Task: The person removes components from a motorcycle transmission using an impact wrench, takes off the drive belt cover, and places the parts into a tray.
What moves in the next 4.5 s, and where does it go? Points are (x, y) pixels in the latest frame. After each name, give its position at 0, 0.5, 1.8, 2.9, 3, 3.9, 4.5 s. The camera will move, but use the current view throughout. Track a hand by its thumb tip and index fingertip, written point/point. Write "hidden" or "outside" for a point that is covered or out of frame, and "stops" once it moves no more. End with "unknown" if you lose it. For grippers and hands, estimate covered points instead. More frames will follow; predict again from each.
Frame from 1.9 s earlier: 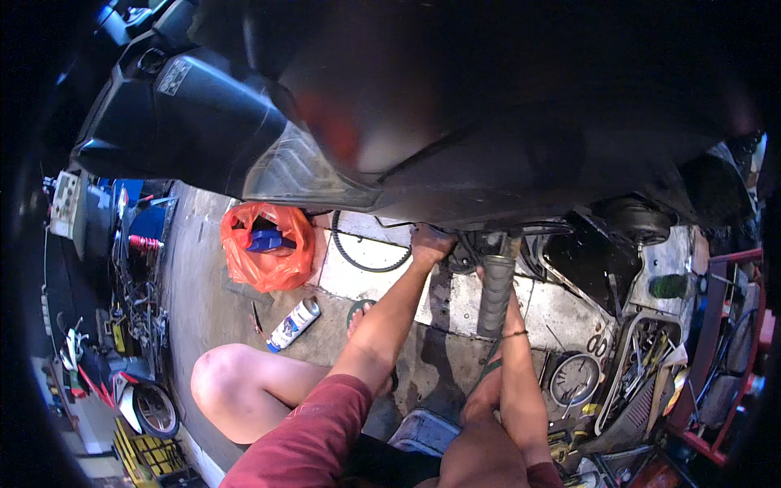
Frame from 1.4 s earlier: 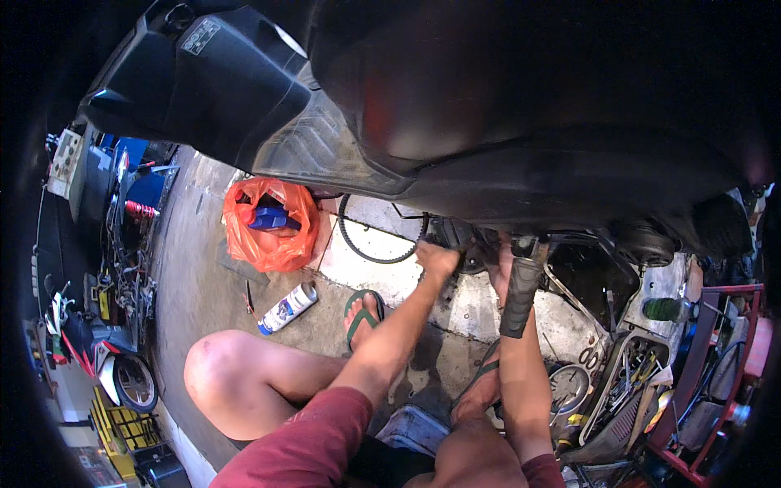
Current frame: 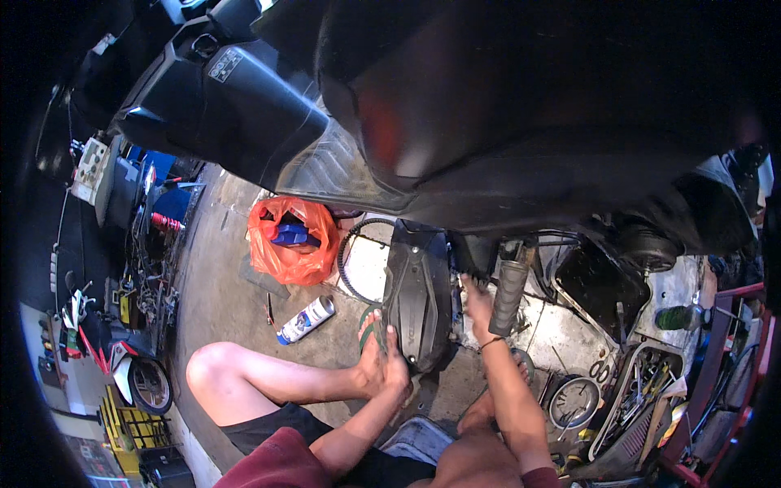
long black transmission cover: (417, 293) (431, 302) (418, 320) (395, 300) (387, 308) (472, 346) (572, 334)
left hand: (386, 328)/(391, 324) (410, 351)/(409, 354) (401, 372)/(392, 372) (374, 239)/(381, 241) (372, 238)/(378, 240) (375, 263)/(395, 268) (468, 278)/(468, 270)
right hand: (465, 277)/(470, 275) (473, 284)/(472, 281) (434, 311)/(447, 321) (402, 352)/(423, 349) (428, 367)/(449, 364) (542, 389)/(542, 384) (659, 378)/(649, 370)

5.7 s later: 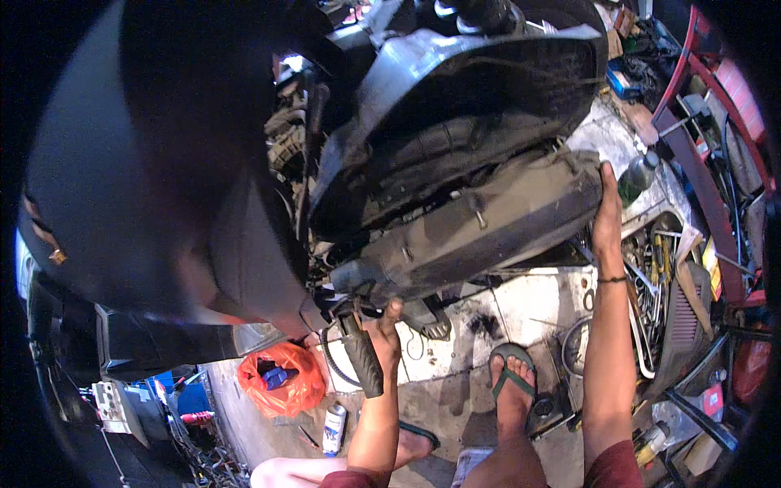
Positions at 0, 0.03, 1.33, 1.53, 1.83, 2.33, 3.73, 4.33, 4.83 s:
long black transmission cover: (476, 228) (476, 228) (510, 210) (502, 209) (477, 209) (459, 224) (467, 216) (466, 216) (450, 221)
left hand: (395, 302)/(369, 290) (394, 301)/(369, 290) (371, 294)/(352, 272) (370, 296)/(353, 274) (378, 293)/(353, 281) (371, 304)/(376, 291) (375, 297)/(374, 285) (349, 305)/(351, 292) (374, 305)/(365, 284)
right hand: (611, 169)/(596, 165) (610, 168)/(595, 165) (575, 153)/(563, 167) (579, 154)/(567, 165) (580, 153)/(571, 158) (586, 156)/(583, 160) (587, 153)/(579, 160) (613, 182)/(599, 171) (511, 239)/(534, 220)

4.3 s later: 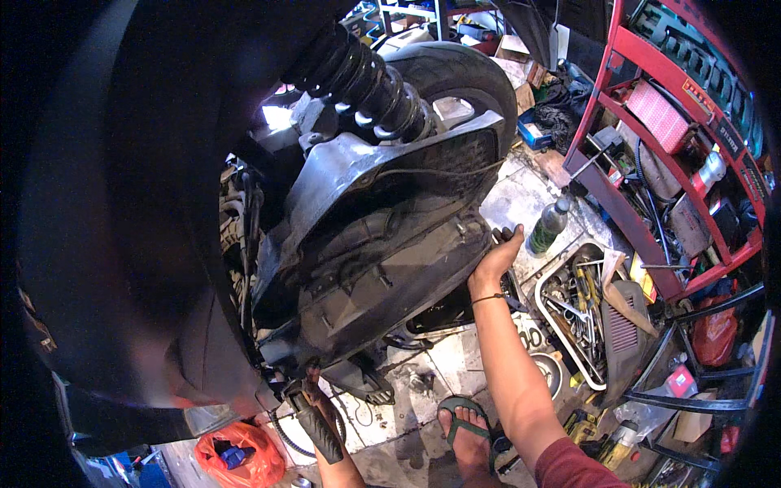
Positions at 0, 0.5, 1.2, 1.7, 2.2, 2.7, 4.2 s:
left hand: (289, 383)/(289, 370) (312, 381)/(301, 362) (342, 341)/(342, 334) (355, 335)/(350, 325) (352, 340)/(349, 329) (363, 344)/(364, 337) (347, 344)/(357, 334)
right hand: (522, 232)/(509, 224) (425, 309)/(445, 289) (442, 374)/(456, 359) (506, 442)/(513, 437) (459, 448)/(467, 443) (461, 449)/(469, 443) (462, 442)/(474, 434)

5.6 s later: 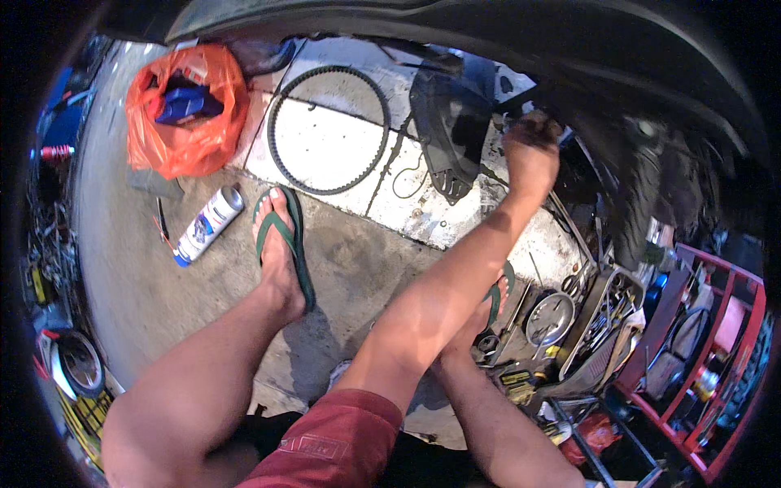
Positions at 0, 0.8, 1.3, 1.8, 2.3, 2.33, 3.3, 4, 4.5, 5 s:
yellow cordless impact wrench: hidden (514, 415) (508, 414) (491, 413) (481, 407) (483, 407) (489, 408) (479, 410) (476, 410) (488, 410)
dark deep socket extension: hidden (484, 373) (484, 373) (477, 351) (481, 356) (481, 356) (491, 366) (495, 378) stops
left hand: (549, 127)/(550, 124) (517, 138)/(508, 136) (491, 355)/(504, 340) (470, 368)/(474, 358) (464, 362)/(457, 359) (463, 362)/(456, 358) (489, 378)/(496, 369) (578, 366)/(587, 325) (596, 376)/(610, 360) (562, 352)/(587, 338)
right hand: (500, 266)/(498, 262) (458, 394)/(460, 393) (510, 403)/(524, 401) (491, 401)/(512, 396) (495, 391)/(492, 389) (496, 391)/(492, 389) (503, 391)/(498, 388) (490, 394)/(492, 397) (488, 392)/(491, 394) (503, 394)/(506, 398)

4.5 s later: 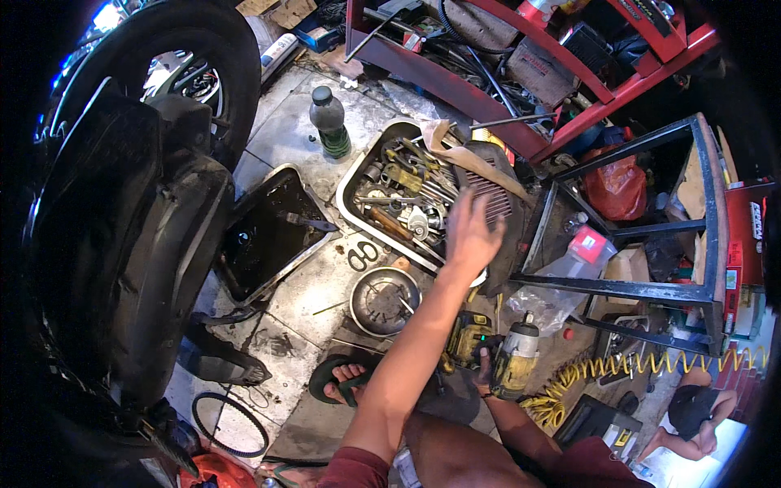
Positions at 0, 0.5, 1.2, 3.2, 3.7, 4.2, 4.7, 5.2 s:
yellow cordless impact wrench: (506, 354) (499, 358) (501, 357) hidden (518, 313) (378, 408) (360, 383) (317, 363)
slim long socket bit: hidden hidden hidden hidden outside (257, 398) (251, 332) (210, 314)
left hand: (501, 220)/(485, 192) (450, 270)/(443, 226) (439, 299)/(441, 271) outside outside (249, 390)/(263, 399) (249, 326)/(284, 332) (216, 325)/(234, 336)
right hand: (480, 351)/(489, 342) (476, 352)/(487, 344) (481, 349)/(488, 344) (313, 423)/(309, 397) (491, 360)/(492, 342) (379, 451)/(353, 423) (350, 411)/(345, 387) (311, 388)/(305, 373)

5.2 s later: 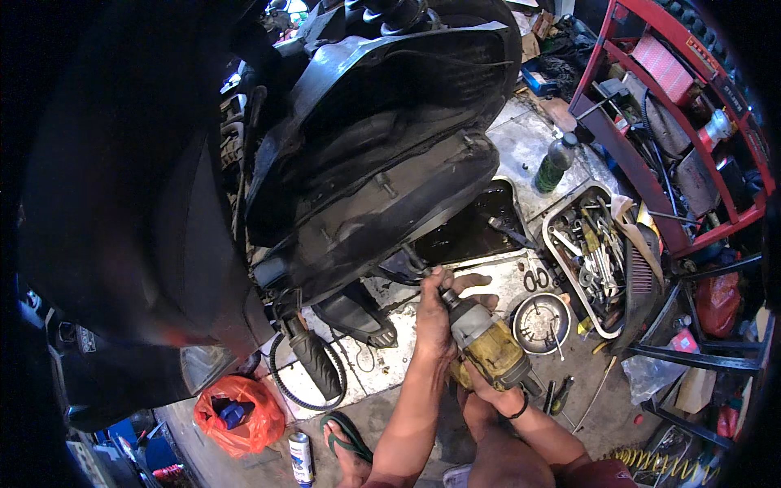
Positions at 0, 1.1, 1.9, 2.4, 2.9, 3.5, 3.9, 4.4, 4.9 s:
yellow cordless impact wrench: (488, 344) (474, 326) (418, 366) (407, 359) (477, 330) (476, 340) (486, 328) (488, 312) (533, 306)
slim long socket bit: (417, 260) (418, 251) (338, 255) (336, 254) (408, 214) (407, 223) (406, 209) (398, 203) (473, 186)
left hand: (439, 269)/(449, 286) (425, 261)/(451, 270) (356, 287)/(385, 296) (341, 280)/(371, 292) (427, 244)/(456, 261) (428, 254)/(455, 272) (434, 237)/(457, 254) (422, 229)/(450, 245) (498, 212)/(522, 236)
right hand: (461, 366)/(464, 351) (457, 336)/(467, 319) (416, 370)/(425, 325) (419, 365)/(431, 335) (462, 344)/(469, 313) (456, 354)/(463, 317) (455, 342)/(461, 307) (454, 333)/(464, 294) (515, 314)/(512, 285)

